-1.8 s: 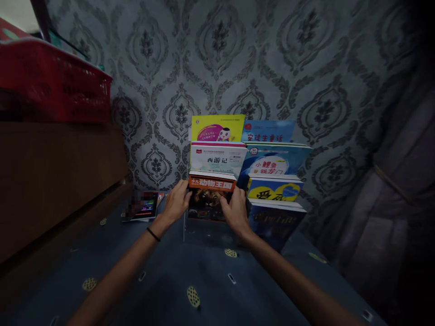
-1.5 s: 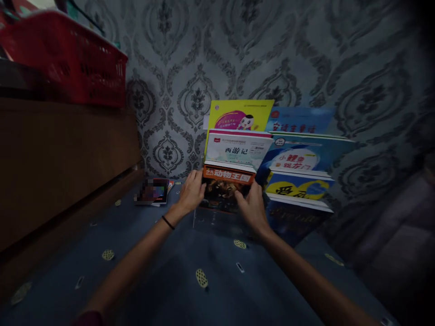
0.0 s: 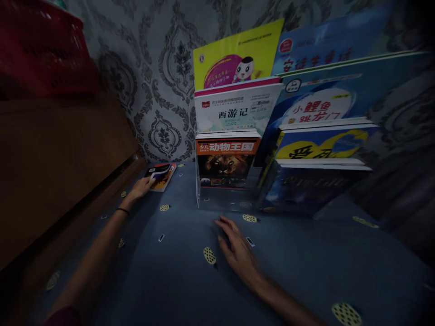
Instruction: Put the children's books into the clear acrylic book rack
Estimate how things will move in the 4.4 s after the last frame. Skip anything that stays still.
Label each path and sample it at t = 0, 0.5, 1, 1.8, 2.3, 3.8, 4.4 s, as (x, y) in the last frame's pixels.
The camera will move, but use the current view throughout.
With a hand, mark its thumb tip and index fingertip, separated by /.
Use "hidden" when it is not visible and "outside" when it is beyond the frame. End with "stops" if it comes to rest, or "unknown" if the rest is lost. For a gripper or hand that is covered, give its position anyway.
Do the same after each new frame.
red and black landmarks book (名胜典故): (156, 174) (153, 185) (174, 229) (147, 223) (144, 233) (116, 266) (140, 295)
thin blue booklet: hidden hidden hidden (175, 231) (175, 224) (162, 203) (154, 196)
left hand: (156, 178)/(155, 184) (162, 194)/(160, 196) (200, 240)/(192, 239) (140, 214)/(131, 209) (123, 234)/(113, 240) (94, 267)/(87, 267) (108, 288)/(107, 282)
right hand: (220, 235)/(213, 222) (219, 237)/(209, 226) (212, 247)/(201, 233) (177, 258)/(181, 226) (166, 257)/(165, 224) (177, 206)/(172, 200) (164, 221)/(162, 221)

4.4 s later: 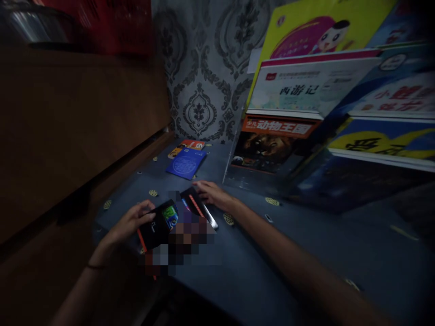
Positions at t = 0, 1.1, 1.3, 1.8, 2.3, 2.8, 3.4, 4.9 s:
red and black landmarks book (名胜典故): (177, 226) (217, 227) (217, 227) (218, 235) (227, 207) (234, 234) (235, 231) (232, 231)
left hand: (158, 213)/(152, 212) (197, 212)/(198, 198) (203, 222)/(201, 203) (207, 256)/(216, 241) (205, 196)/(206, 203) (230, 255)/(229, 261) (208, 211)/(218, 200) (225, 259)/(227, 228)
right hand: (196, 183)/(192, 184) (232, 222)/(233, 207) (240, 227)/(239, 209) (256, 250)/(248, 231) (251, 236)/(240, 220) (248, 219)/(247, 212) (222, 227)/(217, 208) (246, 268)/(237, 243)

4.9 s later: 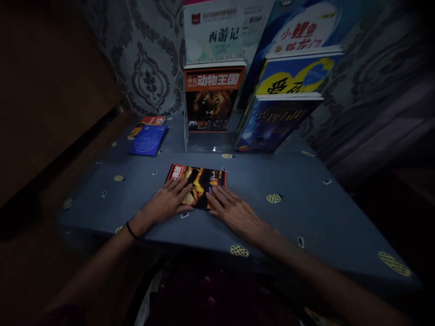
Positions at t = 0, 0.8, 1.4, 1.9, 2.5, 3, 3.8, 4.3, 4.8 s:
red and black landmarks book (名胜典故): (196, 187) (200, 197) (196, 198) (197, 199) (199, 199) (178, 203) (174, 199) (181, 210) (176, 214)
left hand: (193, 210)/(193, 187) (192, 173)/(186, 175) (206, 200)/(210, 188) (193, 195)/(191, 181) (181, 193)/(181, 179) (202, 186)/(194, 178) (202, 214)/(202, 193) (160, 204)/(163, 189) (175, 238)/(187, 215)
right hand: (209, 211)/(201, 195) (220, 182)/(222, 192) (199, 190)/(195, 179) (197, 193)/(195, 179) (214, 188)/(212, 176) (182, 290)/(170, 266) (175, 177)/(171, 173) (195, 194)/(190, 181) (200, 191)/(194, 191)

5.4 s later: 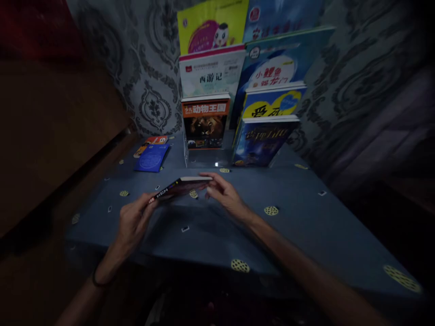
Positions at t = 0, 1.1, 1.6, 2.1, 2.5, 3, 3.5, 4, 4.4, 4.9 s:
red and black landmarks book (名胜典故): (182, 188) (172, 201) (173, 201) (171, 202) (172, 202) (170, 197) (170, 197) (172, 196) (171, 197) (167, 200)
left hand: (155, 200)/(161, 197) (179, 163)/(176, 181) (190, 199)/(192, 194) (182, 234)/(188, 219) (155, 229)/(157, 215) (171, 218)/(170, 207) (192, 210)/(188, 203) (188, 205)/(188, 204) (190, 214)/(187, 202) (166, 233)/(159, 210)
right hand: (205, 185)/(197, 175) (186, 208)/(184, 212) (209, 204)/(207, 204) (203, 214)/(196, 213) (198, 217)/(193, 214) (201, 197)/(194, 195) (204, 197)/(196, 196) (207, 197)/(196, 192) (198, 212)/(192, 210) (194, 188)/(188, 190)

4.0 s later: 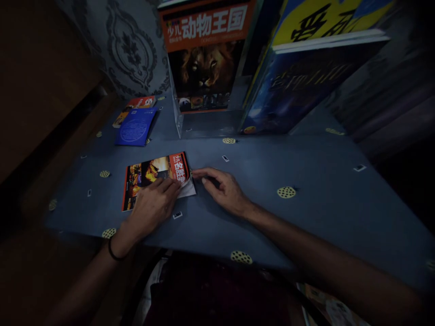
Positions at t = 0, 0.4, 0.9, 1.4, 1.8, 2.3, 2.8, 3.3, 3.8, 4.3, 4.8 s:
red and black landmarks book (名胜典故): (157, 179) (157, 181) (154, 183) (155, 184) (156, 182) (155, 184) (156, 186) (159, 186) (155, 188) (164, 176) (175, 201)
left hand: (179, 190)/(180, 187) (181, 200)/(178, 185) (152, 225)/(144, 197) (169, 217)/(160, 201) (159, 213)/(160, 212) (157, 213)/(160, 215) (150, 189)/(157, 186) (151, 174)/(157, 162) (152, 167)/(147, 170) (155, 194)/(170, 190) (172, 228)/(188, 217)
right hand: (203, 180)/(189, 174) (192, 198)/(184, 195) (188, 165)/(181, 168) (183, 176)/(170, 176) (182, 178)/(170, 179) (179, 185)/(167, 187) (157, 221)/(152, 214) (168, 192)/(171, 166) (175, 183)/(176, 159) (230, 130)/(219, 124) (128, 228)/(122, 227)

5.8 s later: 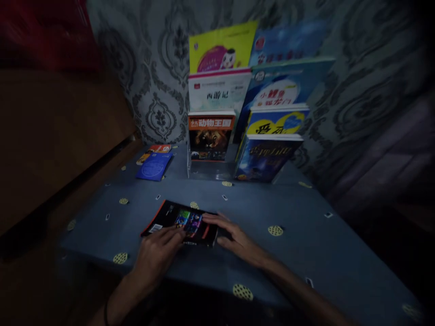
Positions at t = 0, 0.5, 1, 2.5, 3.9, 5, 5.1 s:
red and black landmarks book (名胜典故): (182, 225) (192, 193) (193, 199) (213, 131) (210, 155) (209, 158) (209, 160)
left hand: (179, 239)/(188, 234) (161, 181)/(167, 195) (169, 181)/(185, 185) (185, 126)/(189, 134) (191, 150)/(193, 150) (191, 157)/(190, 151) (190, 159)/(188, 152)
right hand: (210, 237)/(201, 217) (206, 198)/(202, 191) (210, 207)/(207, 206) (229, 140)/(228, 138) (225, 160)/(224, 161) (224, 160)/(224, 155) (224, 160)/(223, 156)

